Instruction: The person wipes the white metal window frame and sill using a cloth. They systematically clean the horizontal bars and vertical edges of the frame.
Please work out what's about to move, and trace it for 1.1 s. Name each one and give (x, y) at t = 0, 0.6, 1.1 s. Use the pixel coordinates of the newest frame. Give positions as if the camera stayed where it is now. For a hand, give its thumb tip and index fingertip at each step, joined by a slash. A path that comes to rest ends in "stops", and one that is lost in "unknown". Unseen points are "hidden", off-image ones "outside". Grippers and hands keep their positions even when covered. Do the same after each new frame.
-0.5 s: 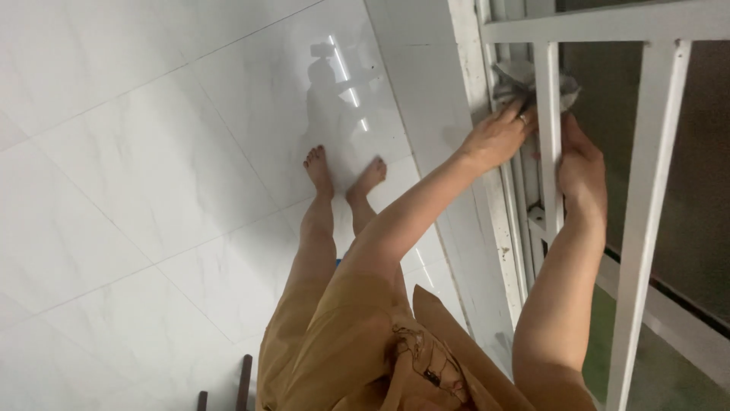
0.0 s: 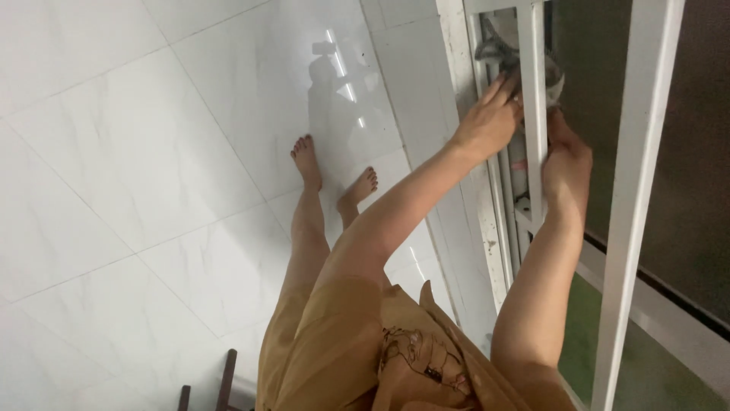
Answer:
gray cleaning cloth: (518, 73) (524, 137) (523, 128)
left hand: (514, 114)/(531, 90) (526, 174)/(530, 162) (527, 170)/(531, 162)
right hand: (553, 128)/(535, 107) (559, 191)/(559, 170) (557, 198)/(561, 174)

